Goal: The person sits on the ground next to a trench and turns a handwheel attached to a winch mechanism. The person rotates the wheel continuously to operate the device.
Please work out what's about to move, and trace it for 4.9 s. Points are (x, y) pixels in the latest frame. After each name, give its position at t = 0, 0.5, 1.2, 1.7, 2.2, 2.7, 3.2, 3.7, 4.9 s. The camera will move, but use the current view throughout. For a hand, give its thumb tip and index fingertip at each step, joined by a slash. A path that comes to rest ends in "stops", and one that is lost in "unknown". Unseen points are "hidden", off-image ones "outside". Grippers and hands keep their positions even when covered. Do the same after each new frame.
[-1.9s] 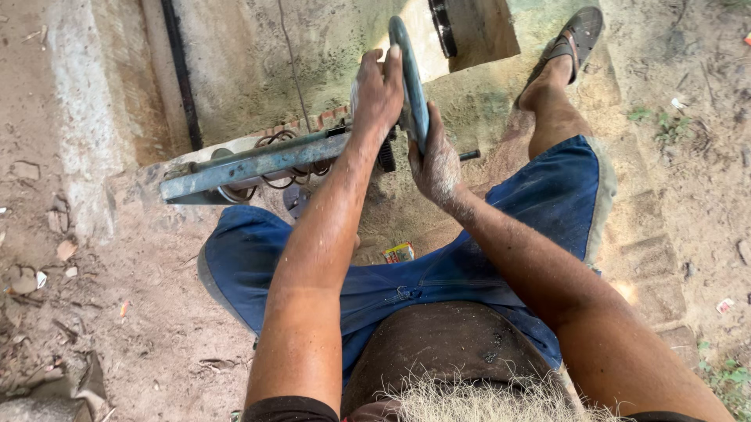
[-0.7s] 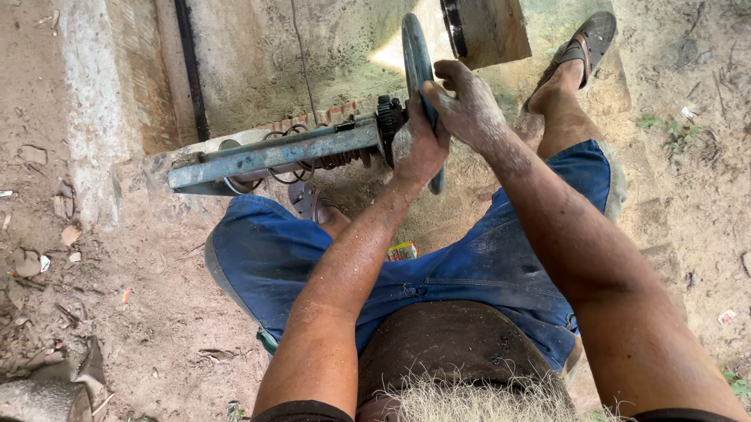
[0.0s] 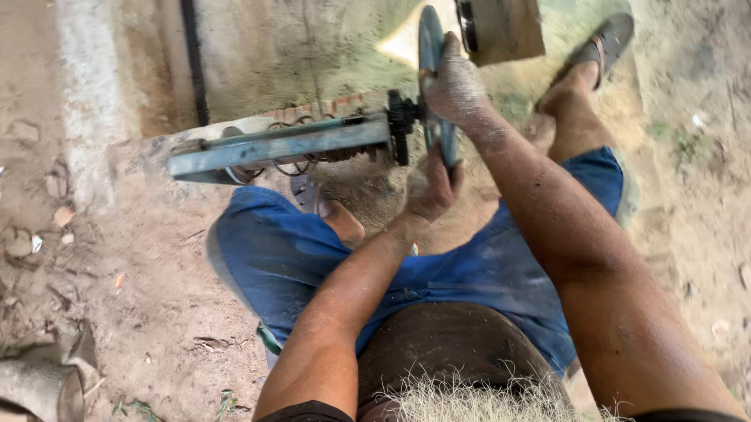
blue metal handwheel with crank handle: (437, 98) (469, 114) (458, 108) (451, 108) (456, 100) (457, 89) (455, 93) stops
left hand: (475, 181)/(459, 148) (459, 169)/(483, 173) (469, 196)/(465, 182) (432, 119)/(436, 114) (477, 45)/(451, 23) (462, 76)/(484, 44) (486, 117)/(466, 100) (466, 155)/(481, 141) (435, 122)/(440, 122)
right hand: (433, 77)/(458, 44) (467, 67)/(472, 60) (465, 98)/(475, 57) (451, 133)/(468, 108) (451, 153)/(465, 129) (457, 172)/(468, 157) (499, 85)/(507, 55) (452, 44)/(479, 5) (454, 119)/(472, 89)

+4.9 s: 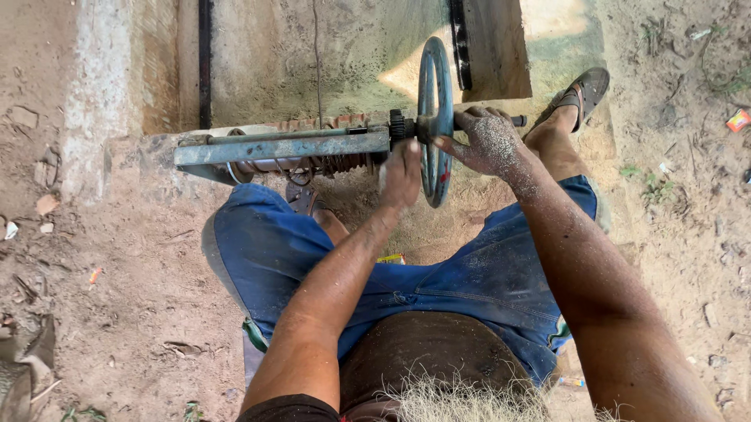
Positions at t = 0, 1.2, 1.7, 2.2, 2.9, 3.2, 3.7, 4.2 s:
left hand: (414, 145)/(419, 146) (455, 80)/(420, 75) (457, 136)/(433, 119) (455, 185)/(451, 168) (414, 165)/(420, 166) (408, 123)/(407, 121) (452, 53)/(428, 56) (426, 106)/(443, 86)
right hand: (433, 142)/(450, 117) (446, 216)/(440, 190) (457, 155)/(454, 147) (428, 74)/(440, 71) (429, 126)/(444, 101) (432, 147)/(449, 116) (427, 172)/(433, 150) (421, 198)/(427, 192)

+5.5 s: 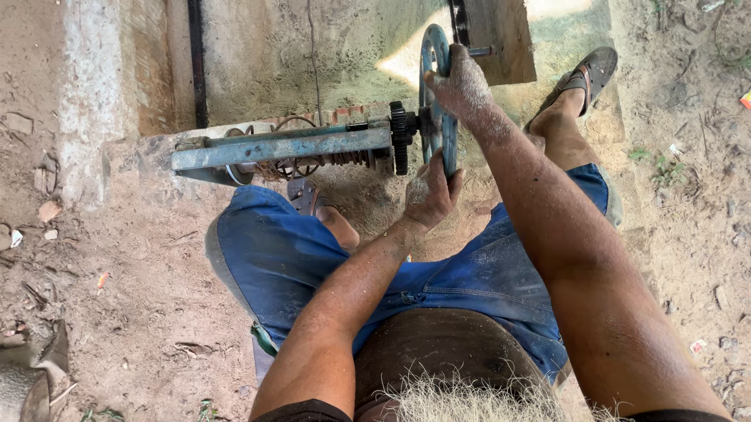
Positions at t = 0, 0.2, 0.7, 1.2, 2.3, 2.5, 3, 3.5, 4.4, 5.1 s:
left hand: (449, 179)/(454, 163) (449, 180)/(452, 164) (436, 190)/(447, 178) (435, 201)/(437, 181) (456, 67)/(430, 67) (457, 79)/(432, 74) (453, 115)/(439, 109) (458, 160)/(451, 135) (430, 115)/(432, 106) (454, 70)/(434, 73)
right hand: (433, 80)/(450, 57) (430, 74)/(450, 48) (439, 98)/(459, 64) (439, 116)/(458, 85) (435, 154)/(457, 120) (439, 155)/(449, 138) (483, 93)/(471, 100) (448, 74)/(455, 81) (450, 129)/(458, 117) (449, 157)/(460, 138)

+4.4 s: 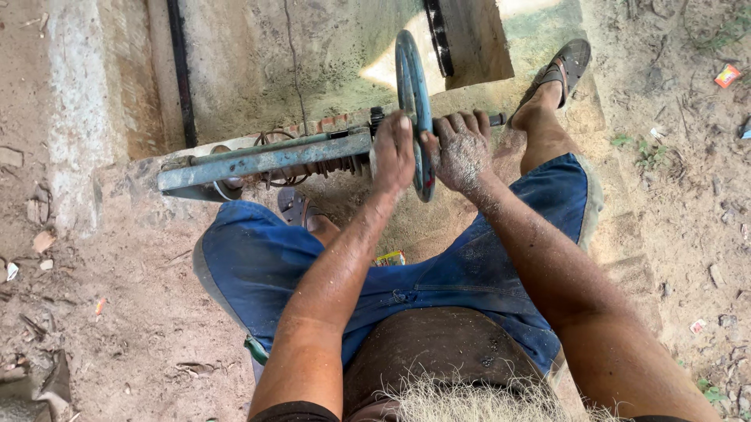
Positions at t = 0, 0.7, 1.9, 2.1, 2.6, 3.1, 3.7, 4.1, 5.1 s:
left hand: (408, 121)/(410, 111) (430, 75)/(412, 79) (424, 189)/(434, 176) (422, 197)/(433, 185) (408, 194)/(423, 187) (404, 159)/(410, 154) (419, 64)/(402, 72) (428, 102)/(421, 82) (443, 169)/(419, 140)
right hand: (429, 133)/(437, 121) (430, 160)/(440, 141) (414, 89)/(426, 69) (406, 89)/(419, 65) (413, 104)/(422, 86) (417, 135)/(428, 112) (416, 166)/(424, 156) (418, 183)/(430, 168) (413, 94)/(432, 75)

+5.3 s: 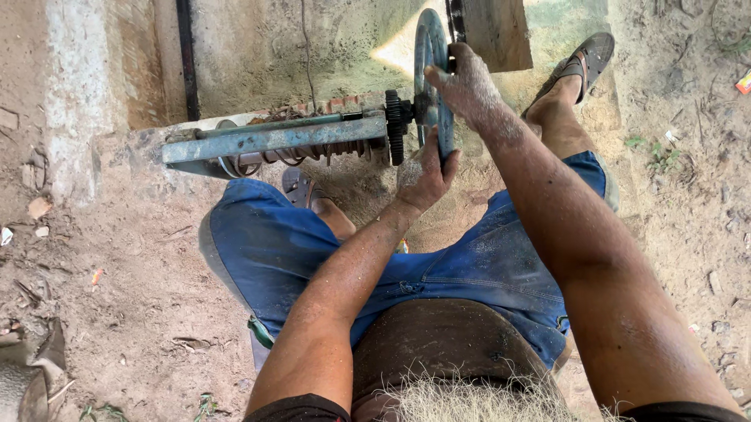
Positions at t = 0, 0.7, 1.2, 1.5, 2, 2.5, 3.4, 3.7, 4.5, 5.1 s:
left hand: (459, 162)/(436, 134) (445, 170)/(443, 146) (412, 109)/(408, 99) (425, 62)/(418, 65) (438, 79)/(436, 56) (435, 106)/(440, 82) (453, 160)/(445, 135) (437, 164)/(444, 148) (442, 159)/(436, 145) (426, 68)/(411, 77)
right hand: (431, 72)/(450, 54) (444, 76)/(433, 75) (432, 109)/(441, 86) (430, 126)/(439, 109) (431, 136)/(437, 118) (425, 163)/(430, 145) (435, 57)/(444, 8) (436, 54)/(458, 31) (430, 86)/(444, 78) (420, 152)/(443, 124)

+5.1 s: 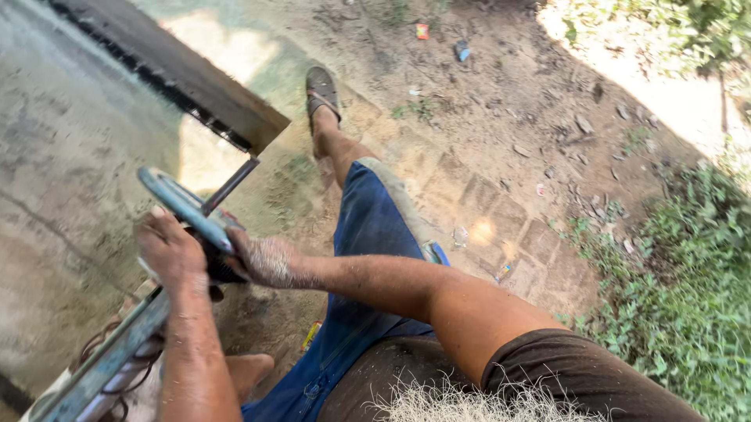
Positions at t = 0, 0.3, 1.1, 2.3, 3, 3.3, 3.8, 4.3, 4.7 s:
blue metal handwheel with crank handle: (191, 215) (200, 214) (200, 222) (227, 233) (209, 237) (209, 230) (208, 222) (205, 219) (201, 214)
left hand: (161, 208)/(164, 217) (178, 193)/(170, 201) (212, 231)/(190, 229) (283, 261)/(252, 258) (273, 263)/(245, 258) (275, 274)/(266, 263) (275, 258)/(253, 253) (274, 255)/(260, 245) (280, 258)/(261, 241)
right hand: (231, 261)/(229, 225) (239, 268)/(236, 241) (254, 250)/(257, 251) outside outside (204, 410)/(180, 393) outside (172, 221)/(195, 198) (203, 234)/(227, 218)

